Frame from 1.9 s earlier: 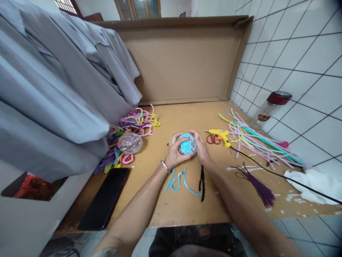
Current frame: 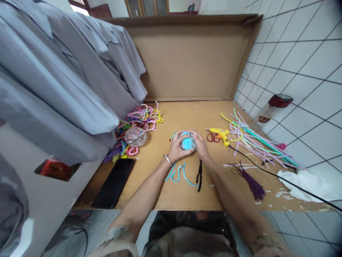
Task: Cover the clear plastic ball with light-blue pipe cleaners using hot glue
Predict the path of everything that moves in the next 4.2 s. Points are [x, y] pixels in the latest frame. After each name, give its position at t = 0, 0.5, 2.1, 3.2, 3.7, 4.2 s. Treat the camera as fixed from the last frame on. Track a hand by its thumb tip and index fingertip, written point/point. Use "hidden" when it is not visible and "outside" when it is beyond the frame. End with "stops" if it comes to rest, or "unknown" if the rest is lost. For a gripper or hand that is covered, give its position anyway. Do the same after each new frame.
right hand: [195, 132]/[186, 133] [198, 131]/[191, 130] [231, 214]/[224, 211] unknown

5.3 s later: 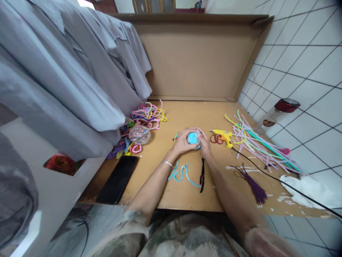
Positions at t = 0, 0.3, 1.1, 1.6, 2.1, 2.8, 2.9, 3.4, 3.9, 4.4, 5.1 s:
left hand: [198, 144]/[197, 133] [197, 143]/[196, 132] [197, 142]/[196, 131] [196, 142]/[196, 131] [197, 145]/[196, 133] [197, 144]/[196, 133] [197, 144]/[196, 133] [196, 146]/[196, 133] [197, 145]/[197, 133] [198, 152]/[197, 132] [197, 150]/[197, 134]
right hand: [198, 134]/[196, 129] [199, 130]/[195, 129] [200, 131]/[195, 130] [197, 132]/[196, 130] [199, 130]/[195, 131] [201, 129]/[195, 131] stops

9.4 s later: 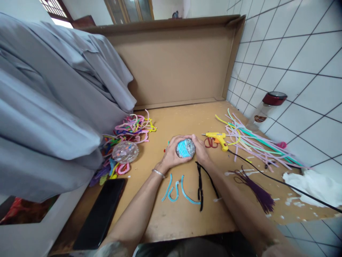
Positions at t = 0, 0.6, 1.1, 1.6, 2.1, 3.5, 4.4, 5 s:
left hand: [191, 158]/[186, 139] [191, 160]/[190, 143] [192, 163]/[193, 147] [192, 163]/[193, 148] [192, 163]/[193, 147] [191, 158]/[185, 139] [190, 158]/[186, 141] [192, 159]/[189, 143]

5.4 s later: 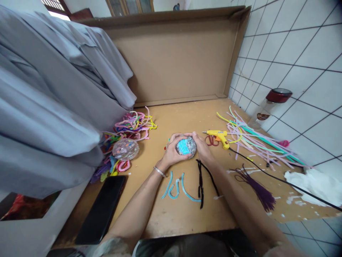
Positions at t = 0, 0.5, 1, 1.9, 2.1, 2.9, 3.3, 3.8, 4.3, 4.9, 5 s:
right hand: [193, 131]/[184, 136] [184, 142]/[185, 137] [185, 142]/[186, 136] [186, 145]/[186, 136] [187, 145]/[186, 136] [186, 144]/[186, 136] [188, 145]/[188, 136] [188, 144]/[188, 137] [186, 140]/[185, 140] stops

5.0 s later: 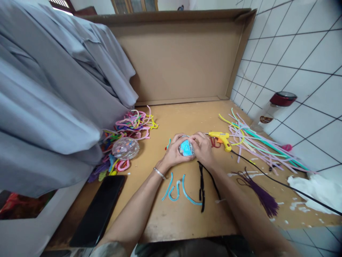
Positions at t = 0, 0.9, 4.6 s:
yellow hot glue gun: [221, 136] [217, 136] [208, 131]
left hand: [193, 157]/[190, 139] [190, 151]/[184, 135] [191, 151]/[185, 136]
right hand: [189, 138]/[188, 143] [215, 139]/[226, 138] [204, 137]/[211, 131]

